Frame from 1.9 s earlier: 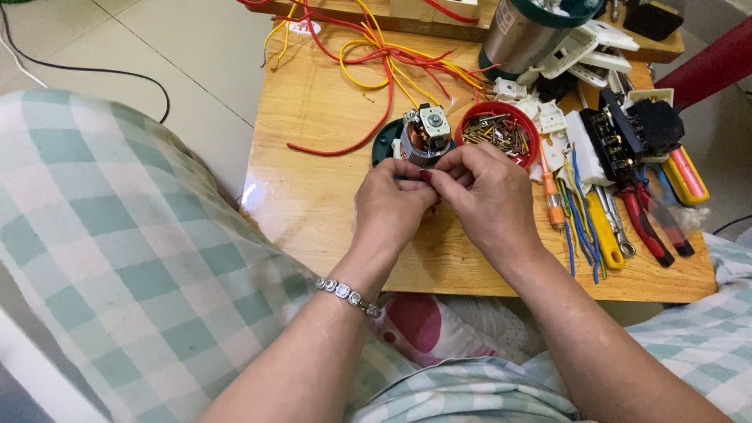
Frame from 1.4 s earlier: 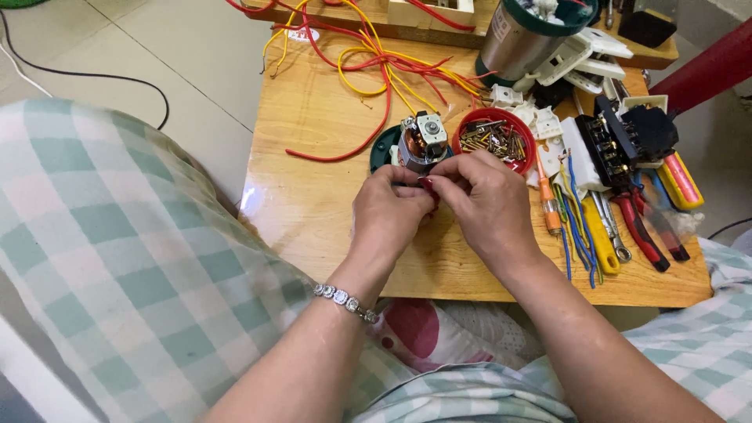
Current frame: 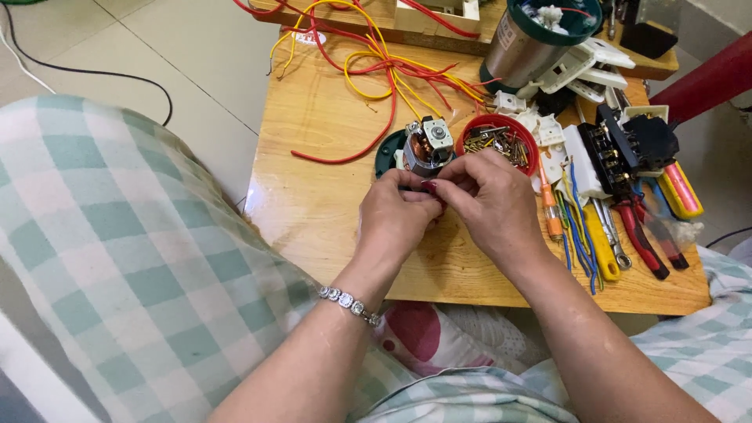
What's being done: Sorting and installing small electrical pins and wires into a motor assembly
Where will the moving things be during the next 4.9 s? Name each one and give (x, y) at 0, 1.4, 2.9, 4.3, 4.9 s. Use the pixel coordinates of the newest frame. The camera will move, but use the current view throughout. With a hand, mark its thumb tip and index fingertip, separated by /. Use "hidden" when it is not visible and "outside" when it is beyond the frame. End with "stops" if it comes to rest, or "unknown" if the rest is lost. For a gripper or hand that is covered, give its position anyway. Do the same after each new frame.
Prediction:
small electric motor on round green base: (418, 150) (421, 152) (424, 172) (414, 186) (423, 161)
left hand: (433, 206)/(422, 191) (429, 214)/(424, 193) (392, 137)/(381, 161) (441, 164)/(378, 164) (460, 187)/(384, 124)
right hand: (436, 186)/(441, 177) (439, 189)/(438, 179) (460, 200)/(462, 186) (479, 168)/(455, 181) (473, 174)/(451, 173)

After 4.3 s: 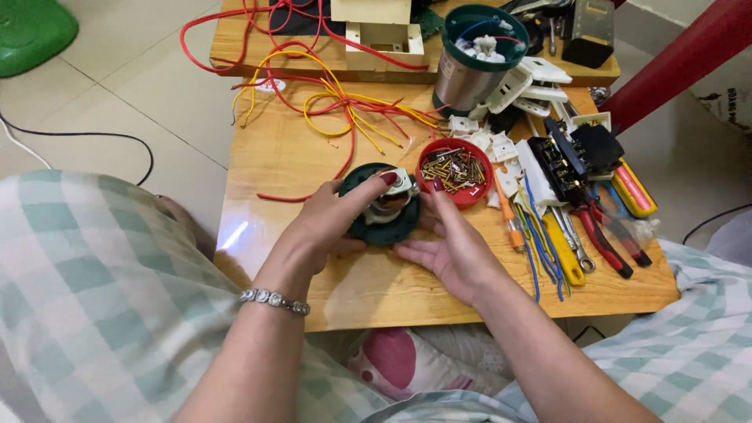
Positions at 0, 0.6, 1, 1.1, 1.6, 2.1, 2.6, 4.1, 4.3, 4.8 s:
small electric motor on round green base: (382, 202) (389, 178) (400, 179) (400, 176) (391, 164) (397, 160) (395, 161) (396, 159) (397, 160) (395, 166)
orange tester screwdriver: (508, 214) (508, 214) (508, 214) (508, 214) (510, 194) (466, 215) (463, 215) stops
left hand: (399, 180)/(349, 185) (421, 198)/(351, 147) (430, 217)/(373, 136) (425, 216)/(377, 130) (413, 204)/(369, 115) (417, 201)/(377, 111) (419, 200)/(376, 108) (415, 204)/(383, 113) (414, 207)/(387, 115) (410, 212)/(382, 116)
right hand: (437, 179)/(424, 193) (436, 185)/(419, 186) (440, 185)/(428, 178) (452, 200)/(443, 187) (511, 222)/(521, 216) (475, 237)/(471, 215) (468, 231)/(462, 218) (472, 216)/(451, 218) (471, 216)/(449, 222) (458, 231)/(460, 216)

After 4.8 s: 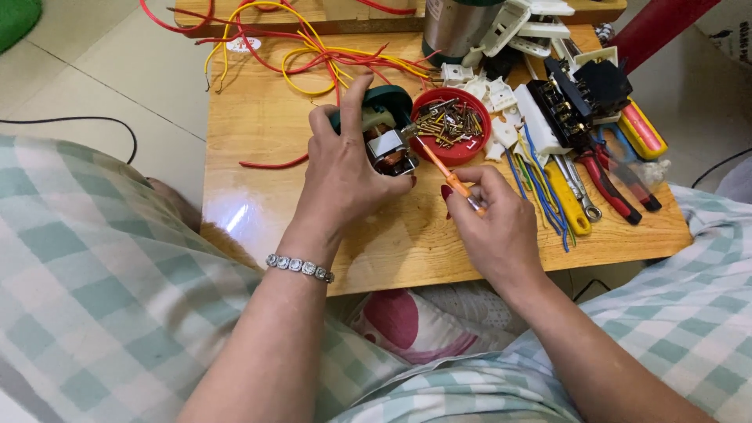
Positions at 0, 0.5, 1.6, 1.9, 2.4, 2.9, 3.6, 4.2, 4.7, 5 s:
orange tester screwdriver: (450, 176) (444, 178) (431, 168) (415, 157) (435, 164) (429, 167) (426, 164) (435, 176) stops
left hand: (402, 181)/(364, 76) (400, 177)/(357, 89) (397, 178)/(349, 84) (385, 184)/(359, 87) (389, 176)/(360, 92) (399, 170)/(350, 91) (401, 173)/(356, 91) (404, 175)/(364, 87) stops
right hand: (452, 197)/(453, 182) (455, 188)/(441, 183) (419, 170)/(407, 169) (409, 175)/(395, 169) (427, 181)/(422, 168) (434, 182)/(428, 167) (439, 181)/(430, 169) (445, 173)/(433, 173) (444, 177)/(426, 188) (432, 191)/(438, 180)

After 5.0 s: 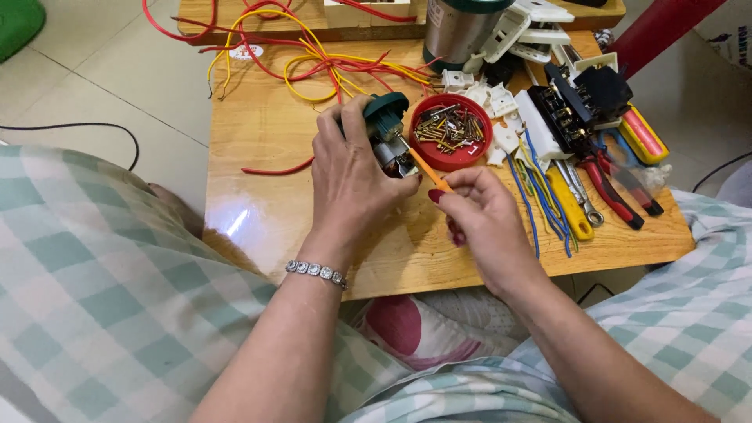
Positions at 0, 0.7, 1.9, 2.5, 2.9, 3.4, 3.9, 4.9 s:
orange tester screwdriver: (435, 176) (437, 182) (432, 170) (432, 170) (431, 173) (430, 175) (425, 165) (426, 166)
right hand: (435, 195)/(440, 184) (444, 177)/(433, 191) (436, 187)/(432, 181) (446, 173)/(439, 175) (435, 191)/(435, 177) (440, 180)/(428, 178) (442, 176)/(433, 173) (434, 184)/(431, 170)

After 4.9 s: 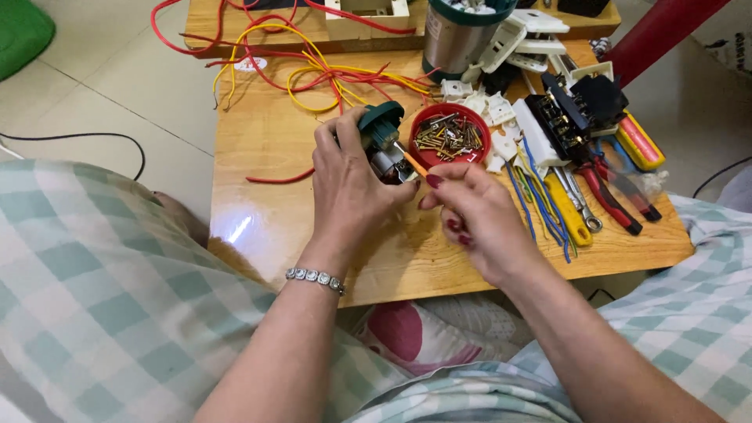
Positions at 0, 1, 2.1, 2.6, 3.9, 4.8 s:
small electric motor on round green base: (384, 142) (384, 150) (398, 133) (404, 143) (402, 160) (399, 146)
orange tester screwdriver: (425, 174) (425, 186) (455, 203) (455, 167) (440, 179) (462, 178)
left hand: (407, 188)/(364, 109) (410, 189)/(362, 115) (433, 180)/(364, 85) (429, 195)/(374, 105) (421, 199)/(388, 104) (417, 192)/(376, 105)
right hand: (433, 192)/(431, 178) (433, 184)/(426, 187) (444, 155)/(425, 174) (430, 175)/(428, 168) (415, 181)/(423, 166) (453, 200)/(456, 166)

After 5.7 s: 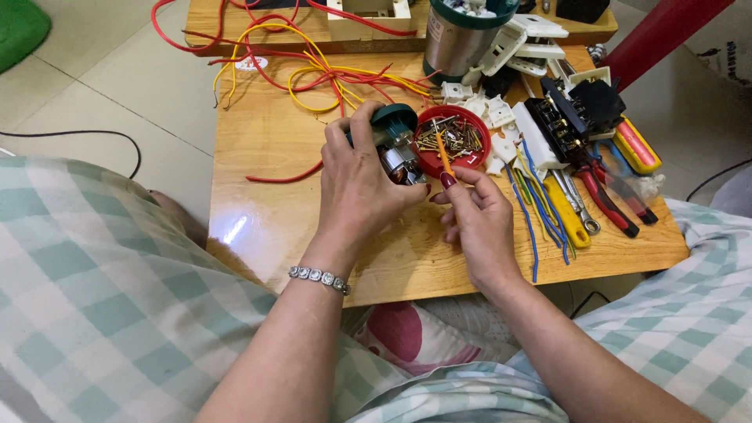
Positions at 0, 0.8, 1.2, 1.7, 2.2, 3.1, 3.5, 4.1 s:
orange tester screwdriver: (447, 163) (435, 181) (435, 181) (445, 188) (442, 197) (441, 188) stops
right hand: (448, 182)/(448, 173) (446, 201)/(437, 177) (446, 202)/(438, 176) (449, 204)/(442, 177) (454, 192)/(431, 187) (442, 209)/(449, 198) (454, 189)/(440, 205) (450, 186)/(435, 201)

